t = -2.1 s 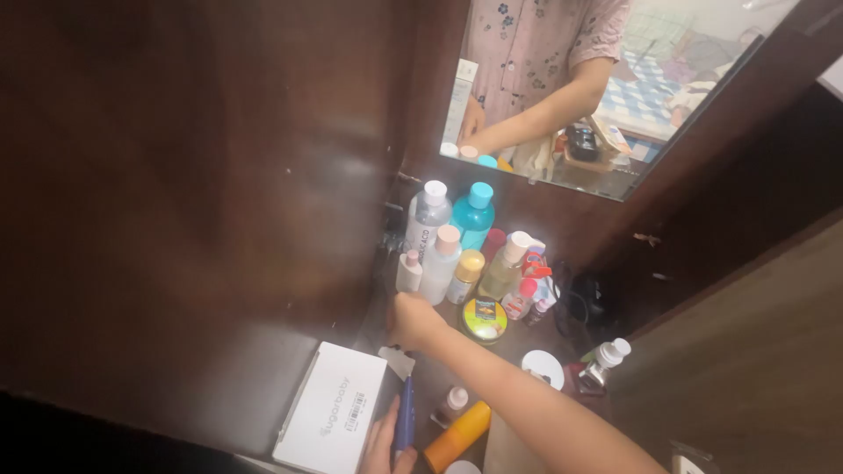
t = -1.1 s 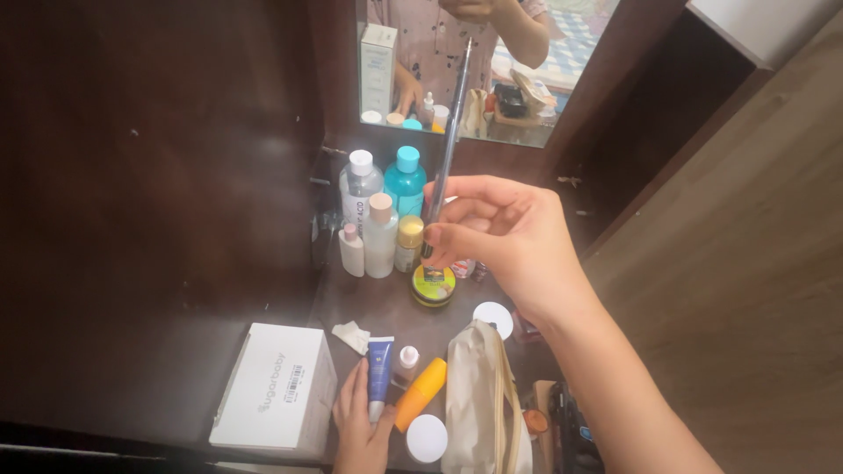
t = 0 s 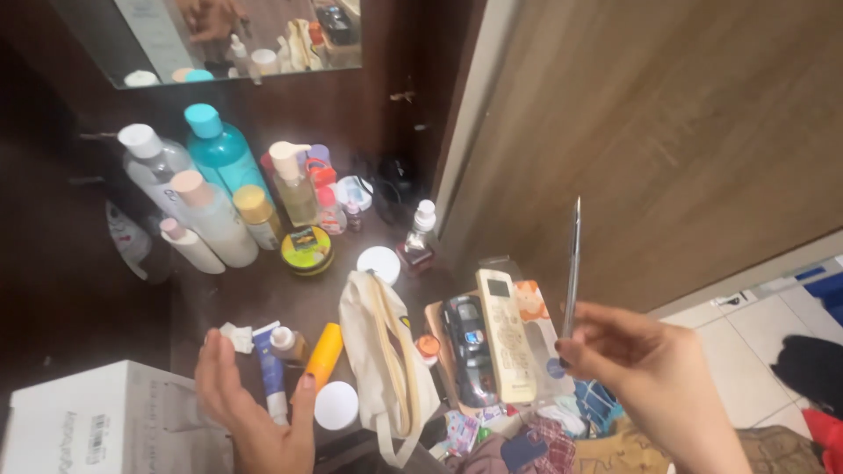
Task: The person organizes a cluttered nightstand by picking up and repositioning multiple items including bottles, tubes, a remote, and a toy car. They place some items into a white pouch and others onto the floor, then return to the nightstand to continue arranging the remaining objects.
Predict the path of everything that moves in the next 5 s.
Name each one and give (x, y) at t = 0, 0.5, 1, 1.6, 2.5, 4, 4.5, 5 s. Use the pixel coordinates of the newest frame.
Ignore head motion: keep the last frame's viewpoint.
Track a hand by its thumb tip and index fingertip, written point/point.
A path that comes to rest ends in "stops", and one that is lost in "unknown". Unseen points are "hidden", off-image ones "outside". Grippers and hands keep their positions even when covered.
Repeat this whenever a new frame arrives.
slim gray pen: (573, 279) (512, 312) (509, 348) (515, 356) (502, 349) stops
white bottle with orange cap: (427, 349) (427, 349) (427, 349) (427, 349) (427, 349) (417, 338) (361, 293) (248, 272)
left hand: (304, 379)/(225, 343) (378, 375)/(318, 333) (410, 385)/(377, 344) (394, 380)/(361, 344) (386, 387)/(370, 358) (431, 351)/(409, 320) (380, 306)/(347, 286) (256, 280)/(232, 264)
right hand: (571, 344)/(574, 315) (543, 365)/(548, 336) (533, 358)/(541, 340) (544, 347)/(549, 343) (562, 343)/(561, 338) (542, 323)/(547, 316) (488, 292)/(488, 277) (249, 318)/(242, 287)

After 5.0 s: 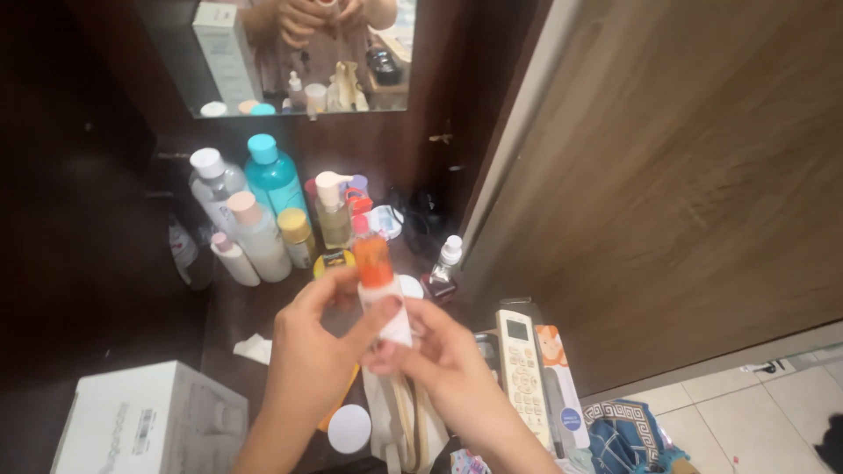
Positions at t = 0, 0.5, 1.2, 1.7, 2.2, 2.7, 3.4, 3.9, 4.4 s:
white bottle with orange cap: (382, 294) (272, 214) (253, 224) (239, 225) (318, 203) (373, 228) (384, 246) (383, 253) (387, 258)
left hand: (393, 305)/(365, 281) (256, 276)/(235, 229) (254, 283)/(237, 244) (256, 294)/(230, 257) (282, 337)/(251, 290) (287, 360)/(263, 318) (287, 369)/(266, 331) stops
right hand: (385, 346)/(374, 307) (273, 248)/(265, 231) (280, 250)/(258, 242) (256, 250)/(240, 244) (324, 217)/(314, 205) (372, 237)/(376, 220) (395, 257)/(388, 237) (396, 257)/(390, 240) (398, 259)/(394, 246)

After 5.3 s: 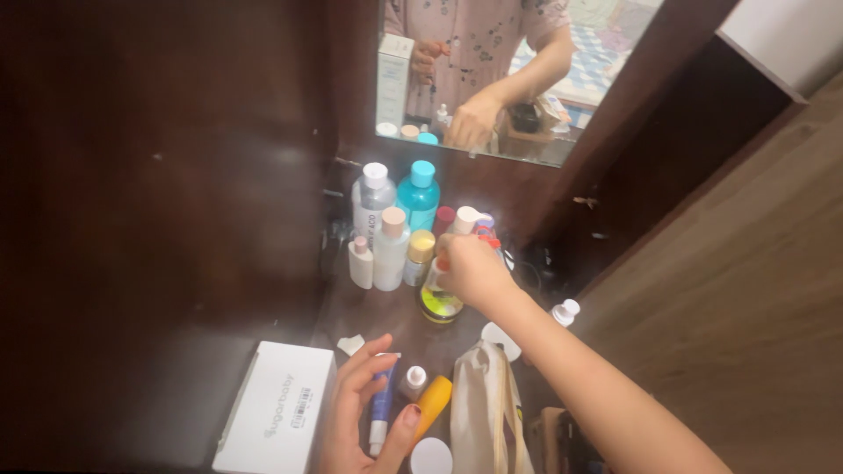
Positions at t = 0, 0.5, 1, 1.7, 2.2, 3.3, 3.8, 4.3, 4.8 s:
white bottle with orange cap: (439, 274) (412, 275) (401, 278) (462, 255) stops
translucent dropper bottle with white top: (411, 384) (411, 384) (411, 384) (411, 384) (430, 331) (445, 286) (515, 236) (557, 230) (551, 232)
left hand: (409, 409)/(387, 359) (404, 406)/(385, 358) (407, 402)/(387, 354) (419, 409)/(383, 341) (421, 380)/(401, 333) (427, 345)/(423, 303) (497, 294)/(487, 254) (540, 284)/(525, 244) (534, 287)/(520, 247)
right hand: (446, 276)/(443, 260) (421, 283)/(419, 259) (408, 277)/(402, 263) (436, 398)/(398, 366) (428, 361)/(417, 343) (451, 306)/(440, 300) (522, 251)/(503, 245) (568, 243)/(544, 232) (562, 245)/(540, 235)

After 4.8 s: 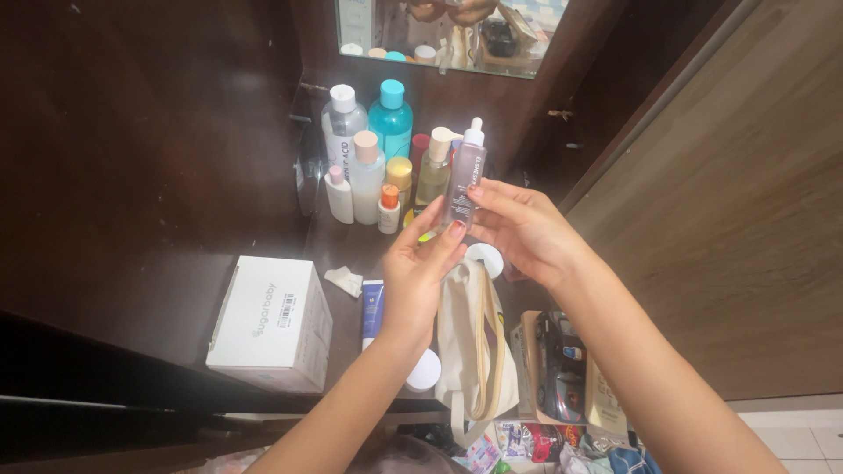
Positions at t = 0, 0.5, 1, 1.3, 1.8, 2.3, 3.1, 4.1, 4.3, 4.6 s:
translucent dropper bottle with white top: (465, 179) (439, 194) (375, 224) (366, 241) (349, 244) (352, 240) (361, 245) stops
blue tube with white cap: (371, 311) (371, 311) (371, 311) (371, 311) (371, 311) (371, 311) (353, 341) (393, 274) (417, 255) (448, 239)
left hand: (456, 231)/(446, 199) (410, 271)/(399, 233) (397, 364)/(385, 331) (398, 378)/(386, 348) (397, 380)/(388, 350) (395, 379)/(387, 349) (400, 377)/(379, 348) (395, 312)/(397, 291) (411, 286)/(419, 262) (426, 287)/(428, 261)
right hand: (477, 190)/(460, 185) (442, 205)/(439, 198) (377, 242)/(385, 204) (374, 253)/(373, 224) (361, 255)/(362, 237) (368, 238)/(365, 218) (411, 291)/(411, 279) (414, 279)/(404, 267) (432, 254)/(421, 256) (459, 229)/(448, 232)

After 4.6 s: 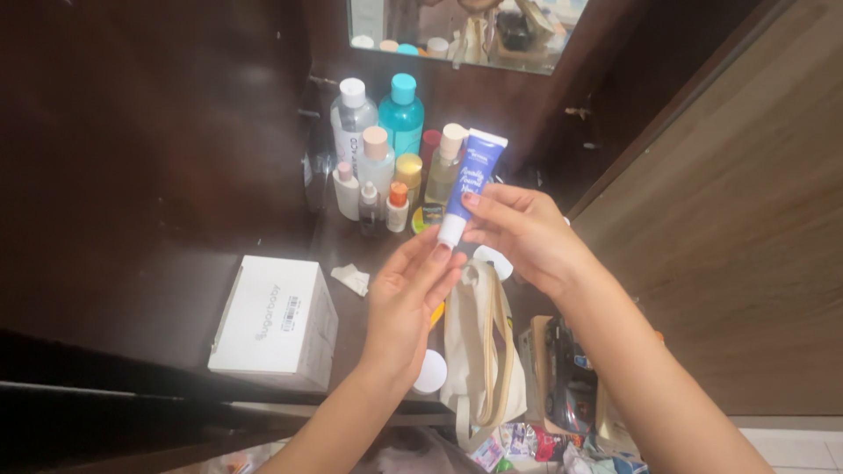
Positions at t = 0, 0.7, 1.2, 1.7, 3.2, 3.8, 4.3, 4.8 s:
blue tube with white cap: (472, 183) (479, 197) (491, 184) (551, 153) (506, 200) (516, 212) (506, 208) (502, 214)
left hand: (440, 254)/(441, 231) (455, 264)/(455, 241) (464, 256)/(468, 230) (442, 269)/(436, 246) (414, 325)/(412, 309) stops
right hand: (474, 198)/(463, 201) (479, 232)/(465, 208) (489, 220)/(471, 197) (539, 195)/(530, 164) (510, 224)/(501, 216) (516, 236)/(511, 228) (513, 237)/(509, 227) (503, 233)/(506, 223)

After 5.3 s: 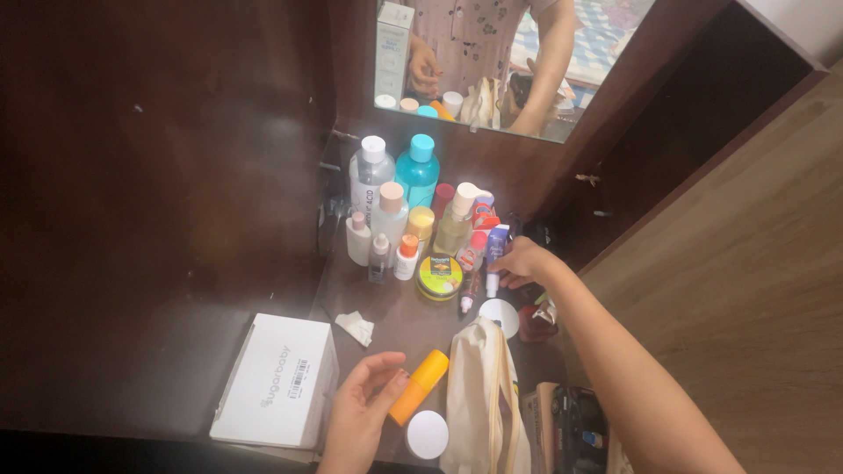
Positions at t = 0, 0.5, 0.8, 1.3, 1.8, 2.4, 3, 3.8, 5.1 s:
blue tube with white cap: (495, 254) (506, 243) (525, 218) (523, 197) (504, 189) (506, 182) (518, 183) (517, 186) (537, 185)
left hand: (403, 380)/(402, 362) (402, 381)/(401, 362) (405, 380)/(403, 360) (419, 378)/(413, 359) (443, 387)/(434, 369) (446, 380)/(437, 364) (446, 377)/(438, 361) (448, 370)/(442, 354) (452, 379)/(446, 363)
right hand: (491, 269)/(498, 264) (503, 253)/(510, 249) (519, 230)/(529, 225) (516, 211)/(526, 193) (500, 204)/(510, 197) (504, 192)/(513, 188) (513, 192)/(522, 192) (526, 187)/(528, 185) (532, 190)/(554, 187)

